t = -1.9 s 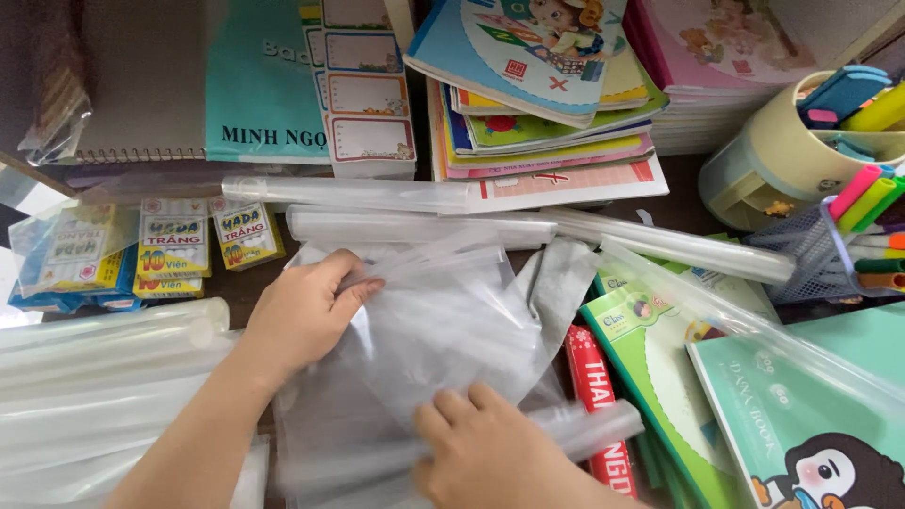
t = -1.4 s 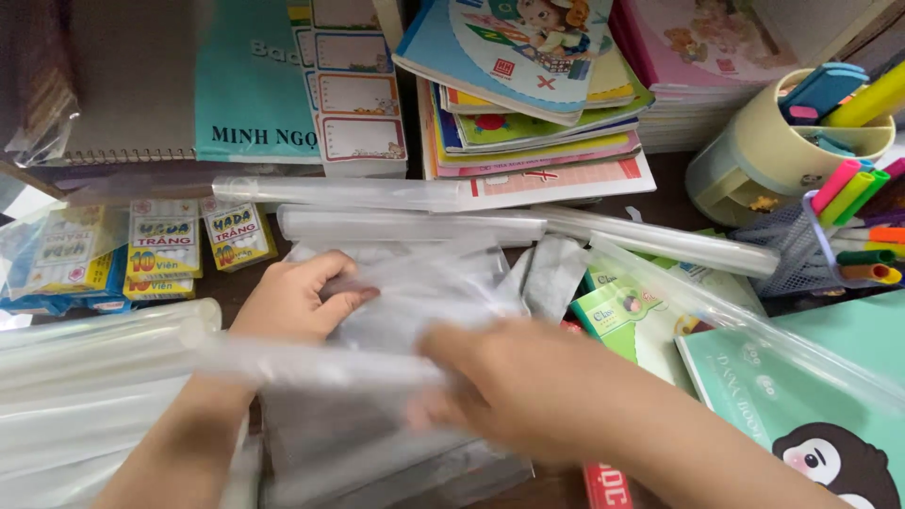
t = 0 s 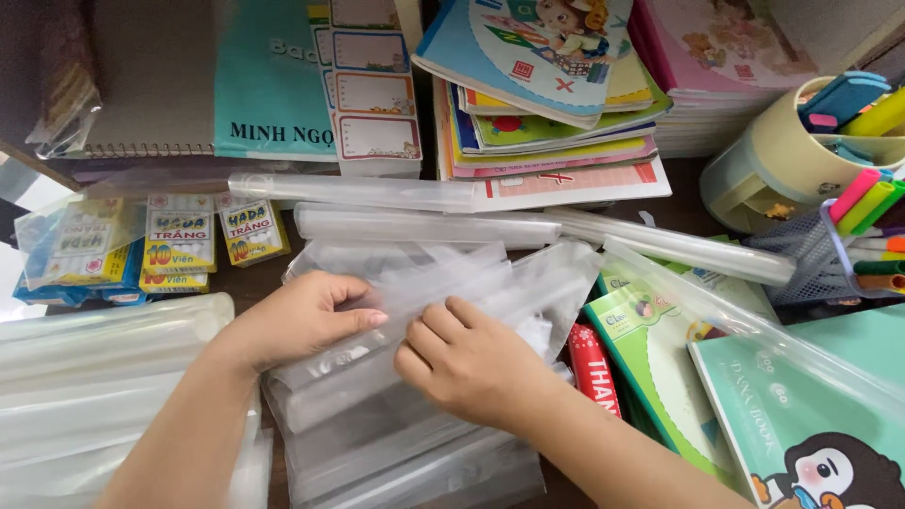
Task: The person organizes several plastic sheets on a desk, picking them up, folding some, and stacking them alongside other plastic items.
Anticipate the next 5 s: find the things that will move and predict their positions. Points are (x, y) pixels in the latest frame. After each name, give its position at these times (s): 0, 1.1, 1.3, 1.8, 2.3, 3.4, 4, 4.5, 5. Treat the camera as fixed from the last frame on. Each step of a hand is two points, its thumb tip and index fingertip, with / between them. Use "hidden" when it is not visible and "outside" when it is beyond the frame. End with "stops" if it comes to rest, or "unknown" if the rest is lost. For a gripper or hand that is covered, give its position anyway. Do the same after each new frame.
clear plastic cover sheets: (424, 332) (434, 371) (433, 378) (418, 363) (418, 360) (414, 362) (406, 348) stops
left hand: (379, 320)/(380, 319) (368, 314)/(385, 295) (371, 314)/(387, 297) (370, 346)/(399, 311) (373, 336)/(398, 301) (388, 345)/(387, 323) (377, 344)/(380, 296) (363, 326)/(369, 306) (360, 324)/(357, 303)
right hand: (426, 371)/(421, 355) (448, 492)/(433, 462) (438, 499)/(421, 490) (448, 328)/(428, 293) (477, 322)/(468, 302) (442, 351)/(450, 307) (426, 347)/(441, 303) (442, 326)/(453, 303) (431, 335)/(457, 309)

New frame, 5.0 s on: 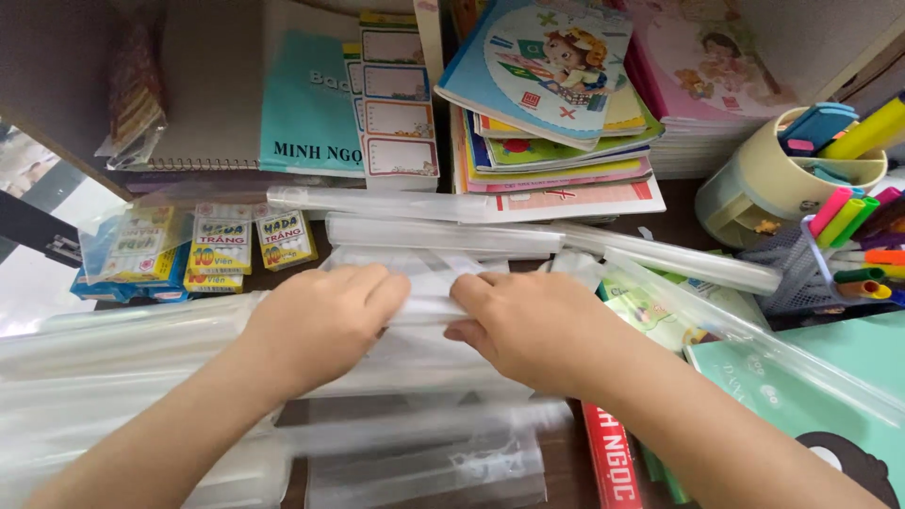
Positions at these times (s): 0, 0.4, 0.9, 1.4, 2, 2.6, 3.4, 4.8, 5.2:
clear plastic cover sheets: (424, 339) (429, 339) (432, 333) (428, 339) (427, 341) (437, 312) (434, 315) (443, 322) (445, 313)
left hand: (387, 319)/(384, 301) (386, 324)/(385, 307) (382, 329)/(390, 304) (389, 341)/(390, 320) (381, 352)/(377, 323) (391, 328)/(392, 299) (403, 325)/(396, 294) (398, 344)/(403, 306) (399, 335)/(404, 303)
right hand: (451, 329)/(475, 306) (466, 327)/(480, 304) (470, 339)/(479, 315) (477, 322)/(469, 305) (463, 344)/(474, 314) (488, 310)/(488, 296) (475, 301)/(475, 289) (508, 297)/(502, 281) (495, 324)/(493, 299)

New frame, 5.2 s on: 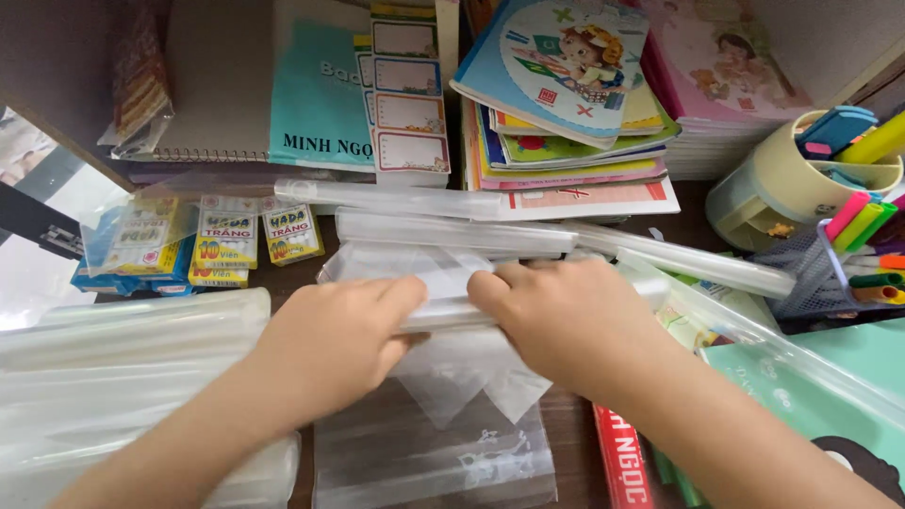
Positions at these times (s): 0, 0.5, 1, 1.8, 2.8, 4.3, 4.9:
clear plastic cover sheets: (452, 311) (455, 301) (451, 308) (538, 220) (307, 250) (138, 323) (175, 345)
left hand: (406, 333)/(411, 301) (407, 338)/(406, 303) (409, 340)/(409, 307) (510, 321)/(494, 320) (240, 240)/(227, 253) (18, 324)/(43, 321) (349, 277)/(350, 209)
right hand: (503, 324)/(502, 298) (511, 301)/(508, 287) (500, 316)/(501, 294) (621, 201)/(561, 62) (446, 236)/(426, 214) (254, 346)/(275, 283) (497, 235)/(477, 190)

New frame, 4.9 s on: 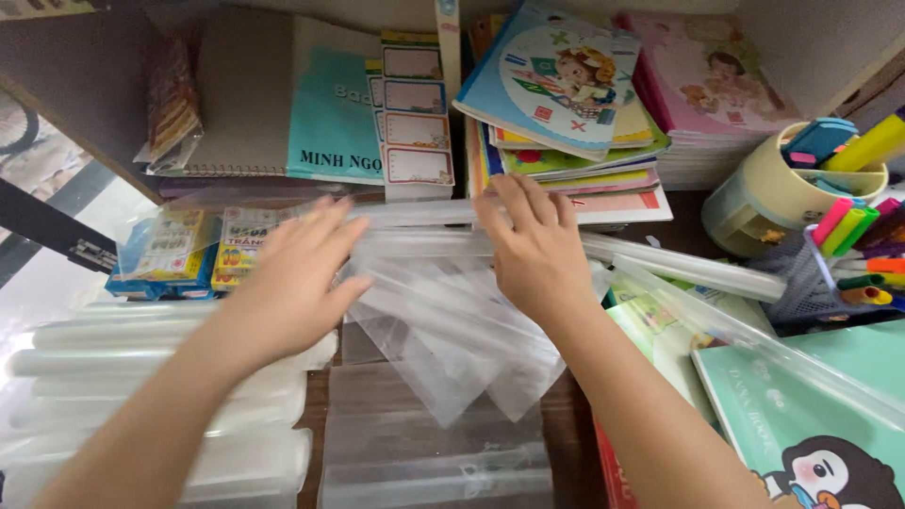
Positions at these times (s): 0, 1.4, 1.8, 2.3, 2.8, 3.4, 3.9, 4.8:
bunch of rolled clear plastic covers: (438, 229) (485, 381) (474, 381) (355, 345) (322, 342) (338, 341) (443, 381) (371, 367)
loose curled clear plastic sheet: (452, 325) (452, 325) (452, 325) (451, 310) (438, 319) (472, 295) (677, 185) (690, 336)
curled clear plastic covers: hidden hidden (540, 250) (540, 250) (540, 250) (540, 250) (540, 250) (488, 268)
flat clear plastic cover with white print: (436, 445) (436, 445) (436, 445) (436, 445) (436, 445) (436, 445) (436, 445) (414, 453)
left hand: (362, 287)/(362, 224) (488, 358)/(490, 354) (478, 359)/(479, 353) (345, 315)/(343, 286) (301, 308)/(302, 279) (325, 298)/(322, 275) (459, 381)/(451, 335) (400, 355)/(397, 305)
right hand: (501, 245)/(480, 202) (486, 260)/(493, 238) (454, 266)/(458, 253) (444, 263)/(440, 244) (477, 320)/(472, 290) (510, 252)/(506, 234) (768, 167)/(769, 133) (477, 257)/(472, 247)

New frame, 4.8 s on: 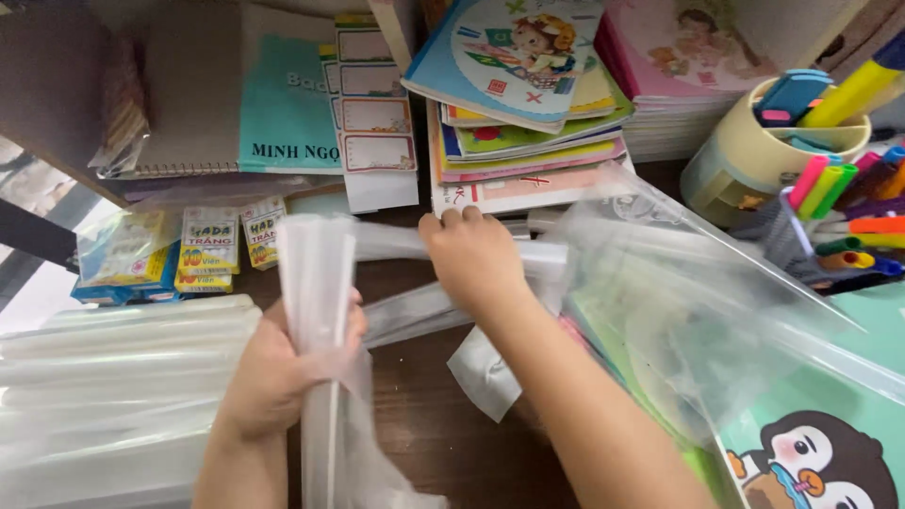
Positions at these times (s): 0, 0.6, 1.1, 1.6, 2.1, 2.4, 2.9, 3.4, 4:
bunch of rolled clear plastic covers: (322, 361) (388, 356) (351, 381) (346, 341) (353, 320) (353, 320) (353, 320) (353, 320) (350, 314)
curled clear plastic covers: (445, 254) (450, 221) (380, 290) (409, 262) stops
flat clear plastic cover with white print: (368, 445) (443, 420) (443, 420) (443, 420) (439, 422) (433, 427) (388, 435) stops
red Thanh Ngoc labeled roll: hidden hidden hidden hidden (582, 414) (610, 479) (111, 276) (130, 304) (147, 301)
left hand: (357, 347)/(356, 298) (411, 349)/(418, 326) (289, 291)/(311, 276) (319, 325)/(244, 273) (523, 402)/(543, 337) (522, 370)/(531, 318) (143, 399)/(140, 355) (129, 366)/(124, 335) (284, 367)/(283, 326)
right hand: (445, 245)/(440, 234) (492, 247)/(473, 216) (437, 320)/(404, 283) (512, 361)/(524, 336) (605, 484)/(590, 356) outside/(575, 392) (203, 289)/(171, 264) (159, 298)/(150, 292) (406, 362)/(378, 309)

